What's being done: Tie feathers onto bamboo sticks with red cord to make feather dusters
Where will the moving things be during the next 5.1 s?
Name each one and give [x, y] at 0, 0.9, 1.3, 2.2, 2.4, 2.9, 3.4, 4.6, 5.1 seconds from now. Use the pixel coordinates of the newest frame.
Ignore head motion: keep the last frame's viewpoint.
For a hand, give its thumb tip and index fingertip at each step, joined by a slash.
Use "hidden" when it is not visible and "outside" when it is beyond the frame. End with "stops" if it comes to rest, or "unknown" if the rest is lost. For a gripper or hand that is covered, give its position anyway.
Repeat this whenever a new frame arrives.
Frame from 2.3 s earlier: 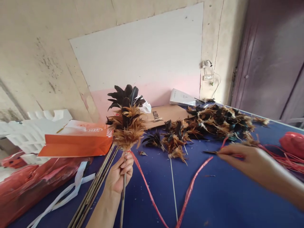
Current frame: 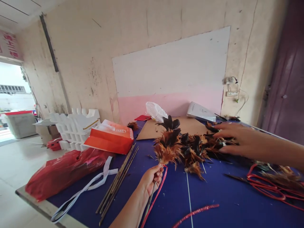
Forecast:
feather duster on bamboo stick: [167, 149] [163, 141] [171, 147] [165, 144] [164, 144] [168, 144] [167, 148] [173, 145] [172, 143]
length of red cord: [157, 193] [152, 200] [162, 200] [161, 201] [161, 201] [168, 195] [163, 201] [171, 196] [167, 201]
light brown feather tuft: [195, 170] [195, 170] [195, 170] [195, 170] [195, 170] [195, 170] [195, 170] [193, 161] [168, 167]
left hand: [160, 164]/[160, 166] [160, 162]/[161, 161] [166, 164]/[165, 167] [165, 164]/[166, 164] [163, 163]/[164, 163] [167, 164]/[167, 165] [167, 166]/[167, 167] [169, 164]/[169, 168] [170, 167]/[168, 167]

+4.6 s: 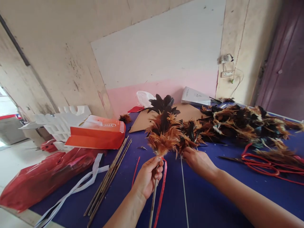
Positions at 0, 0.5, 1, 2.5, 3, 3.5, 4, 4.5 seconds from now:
feather duster on bamboo stick: [163, 136] [163, 134] hidden [162, 131] [166, 136] [174, 137] [167, 134] [183, 130]
length of red cord: [162, 193] [157, 200] hidden [163, 203] [165, 203] [165, 203] [169, 200] [121, 200]
light brown feather tuft: [188, 149] [156, 164] [156, 168] [154, 167] [168, 148] [174, 149] [166, 146] hidden
right hand: [187, 157]/[185, 160] [176, 154]/[176, 157] [173, 164]/[176, 168] [169, 171]/[164, 169] [170, 160]/[171, 164] [171, 160]/[173, 166] [170, 166]/[168, 161] [168, 169]/[172, 183]

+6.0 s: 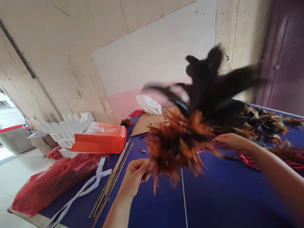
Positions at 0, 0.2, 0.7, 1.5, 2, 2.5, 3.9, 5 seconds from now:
feather duster on bamboo stick: [181, 139] [150, 127] [138, 126] [164, 134] [148, 131] [149, 133] [149, 134] [155, 132]
length of red cord: [202, 151] [179, 152] [183, 169] [215, 181] [184, 185] [181, 193] [168, 181] [196, 206]
brown and black feather tuft: hidden hidden hidden hidden hidden [191, 130] [190, 125] [157, 140]
left hand: [151, 161]/[152, 173] [139, 153]/[141, 154] [140, 155]/[141, 154] [161, 159]/[160, 170] [150, 155]/[150, 159] [148, 156]/[150, 157] [148, 156]/[150, 157] [154, 155]/[157, 160]
right hand: [215, 132]/[212, 139] [207, 146]/[211, 152] [198, 145]/[213, 150] [161, 181]/[166, 194] unknown

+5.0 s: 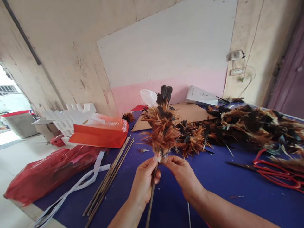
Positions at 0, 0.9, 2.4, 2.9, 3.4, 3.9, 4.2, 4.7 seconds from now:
feather duster on bamboo stick: [161, 130] [167, 130] [170, 130] [169, 130] [185, 130] [170, 128] [189, 153] [161, 119]
length of red cord: [208, 224] [215, 220] [158, 181] [159, 171] [158, 175] [158, 180] [198, 149] [190, 155]
brown and black feather tuft: [165, 141] [170, 143] [170, 145] [169, 145] hidden hidden hidden hidden
left hand: [159, 157]/[161, 162] [161, 158]/[166, 163] [160, 160]/[160, 171] [160, 163]/[161, 170] [165, 171]/[170, 170] [150, 162]/[154, 170] [159, 171]/[161, 176] [146, 158]/[146, 169]
right hand: [163, 158]/[163, 164] [164, 164]/[166, 168] [165, 164]/[161, 168] [165, 166]/[161, 171] [165, 166]/[165, 176] [169, 191]/[173, 206] [230, 128]/[226, 135] [201, 153]/[204, 159]

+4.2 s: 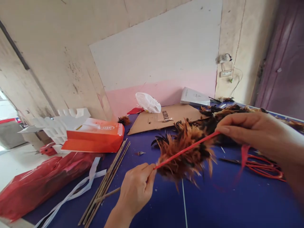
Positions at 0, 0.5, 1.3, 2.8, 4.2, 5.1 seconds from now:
feather duster on bamboo stick: [183, 152] [155, 122] [142, 129] [149, 130] [164, 131] [179, 131]
length of red cord: [190, 148] [183, 154] [197, 157] [194, 164] [223, 166] [222, 172]
small brown and dark feather tuft: hidden hidden [189, 133] [187, 129] [170, 160] [177, 171]
left hand: [155, 172]/[157, 177] [141, 160]/[142, 171] [141, 155]/[141, 159] [145, 158]/[146, 161] [158, 162]/[160, 164] [162, 174]/[164, 183]
right hand: [216, 127]/[214, 133] [194, 152]/[198, 158] [205, 158]/[207, 163] [192, 130]/[191, 130] [160, 154]/[166, 159] [158, 172]/[159, 182]

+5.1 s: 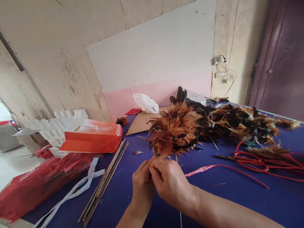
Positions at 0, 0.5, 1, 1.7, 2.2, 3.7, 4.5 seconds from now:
feather duster on bamboo stick: [174, 130] [163, 131] [157, 133] [146, 127] [151, 129] [157, 133] [160, 133]
length of red cord: [211, 167] [176, 144] [209, 164] [161, 156] [204, 174] [215, 172] [198, 192]
small brown and dark feather tuft: [171, 166] [176, 173] [176, 173] [176, 173] hidden [167, 178] [171, 156]
left hand: [158, 171]/[160, 179] [141, 163]/[144, 159] [123, 165]/[124, 177] [144, 155]/[144, 157] [151, 158]/[151, 161] [153, 159]/[152, 163] [154, 159]/[153, 161]
right hand: [154, 168]/[155, 177] [189, 140]/[186, 142] [178, 147]/[178, 150] [172, 161]/[167, 157] [160, 164]/[160, 169] [168, 179]/[168, 180] [164, 156]/[164, 153]

